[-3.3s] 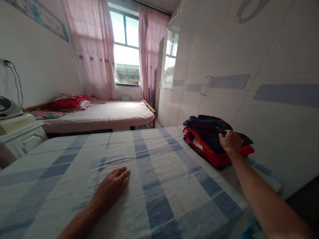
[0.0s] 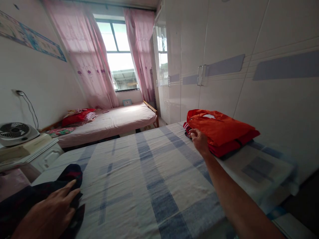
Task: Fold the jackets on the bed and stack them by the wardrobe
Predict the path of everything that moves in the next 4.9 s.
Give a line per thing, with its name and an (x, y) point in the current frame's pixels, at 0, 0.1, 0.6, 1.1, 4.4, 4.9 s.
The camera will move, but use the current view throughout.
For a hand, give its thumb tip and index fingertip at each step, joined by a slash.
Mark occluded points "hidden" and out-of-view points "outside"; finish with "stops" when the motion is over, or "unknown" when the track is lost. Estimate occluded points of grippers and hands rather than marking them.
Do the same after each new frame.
dark navy plaid jacket: (37, 196) (33, 211) (33, 211) (33, 211) hidden hidden
orange jacket: (222, 129) (222, 129) (217, 128) (213, 126) hidden outside
red, white and black jacket with green badge: (188, 129) (188, 129) (188, 129) (188, 129) (215, 134) (214, 133)
left hand: (78, 202)/(89, 189) (94, 197)/(105, 185) (120, 193)/(128, 184) (118, 193)/(128, 184) unknown
right hand: (193, 133)/(190, 132) (204, 125)/(202, 123) (219, 124)/(220, 121) (205, 125)/(205, 124) (221, 133)/(224, 131) (219, 132)/(220, 132)

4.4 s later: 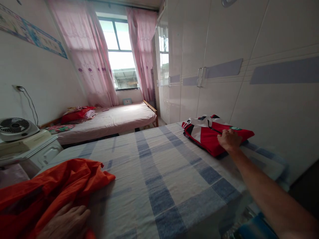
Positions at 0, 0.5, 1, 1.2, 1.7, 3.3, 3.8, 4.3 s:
red, white and black jacket with green badge: (212, 134) (211, 134) (163, 151) (152, 159) (157, 159) hidden hidden (38, 198)
right hand: (217, 134)/(220, 132) (216, 133)/(217, 133) (148, 165)/(147, 166) (159, 152)/(157, 152) (197, 141)/(195, 139) (187, 146)/(185, 145) (185, 148)/(183, 147) (185, 149)/(183, 149)

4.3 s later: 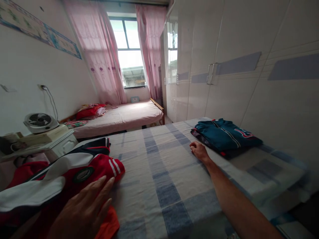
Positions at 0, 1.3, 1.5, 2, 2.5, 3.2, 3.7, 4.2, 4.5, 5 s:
teal varsity jacket with letter A: (227, 135) (221, 132) (204, 127) (164, 153) (174, 155) (175, 160) (133, 121) (126, 165) (133, 163) (90, 170)
left hand: (104, 204)/(112, 184) (139, 175)/(146, 164) (140, 171)/(144, 161) (137, 168)/(140, 165) (154, 167)/(156, 164) (159, 178)/(159, 170) (120, 112)/(108, 106) (130, 148)/(132, 143) (139, 171)/(139, 150) unknown
right hand: (192, 147)/(190, 147) (221, 134)/(222, 133) (197, 133)/(198, 133) (175, 144)/(173, 145) (206, 142)/(204, 140) (205, 143)/(203, 141) (205, 141)/(203, 140) (198, 144)/(196, 144) (197, 145)/(195, 145) (197, 146)/(194, 146)

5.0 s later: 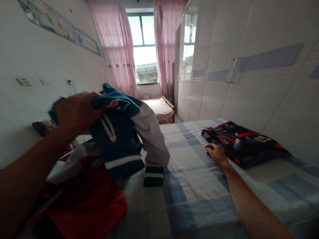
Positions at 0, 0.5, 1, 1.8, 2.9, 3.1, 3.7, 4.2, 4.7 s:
teal varsity jacket with letter A: (102, 160) (68, 161) (62, 154) stops
black jacket with red lettering: (244, 143) (244, 143) (244, 143) (244, 143) (232, 138) (220, 128) (182, 163) (184, 164) (184, 167)
right hand: (208, 149)/(205, 148) (208, 149)/(205, 149) (208, 150)/(205, 149) (207, 149)/(204, 148) (244, 129)/(242, 128) (220, 123)/(217, 122) (234, 141)/(231, 138) (240, 152)/(239, 150) (238, 153)/(236, 151)

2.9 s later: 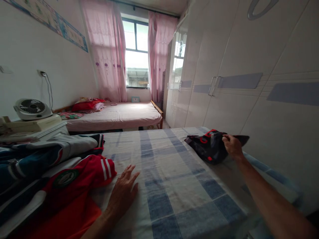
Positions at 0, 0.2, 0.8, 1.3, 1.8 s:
black jacket with red lettering: (214, 145) (205, 136) (169, 171) (171, 172) (172, 175)
left hand: (134, 181)/(140, 173) (136, 178)/(139, 168) (131, 171)/(132, 162) (141, 168)/(142, 167) (162, 177)/(160, 162)
right hand: (224, 138)/(222, 137) (205, 132)/(202, 130) (216, 148)/(213, 145) (220, 158)/(219, 156) (218, 159)/(217, 157)

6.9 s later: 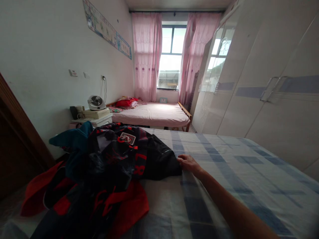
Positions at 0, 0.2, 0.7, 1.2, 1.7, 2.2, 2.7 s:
black jacket with red lettering: (122, 163) (121, 161) (125, 142) (204, 179) (198, 182) (203, 175) (208, 153)
right hand: (176, 159)/(176, 160) (171, 157)/(173, 160) (198, 132)/(199, 134) (306, 191)/(310, 195) (247, 161)/(248, 159) (256, 156)/(252, 154) (261, 138)/(269, 133)

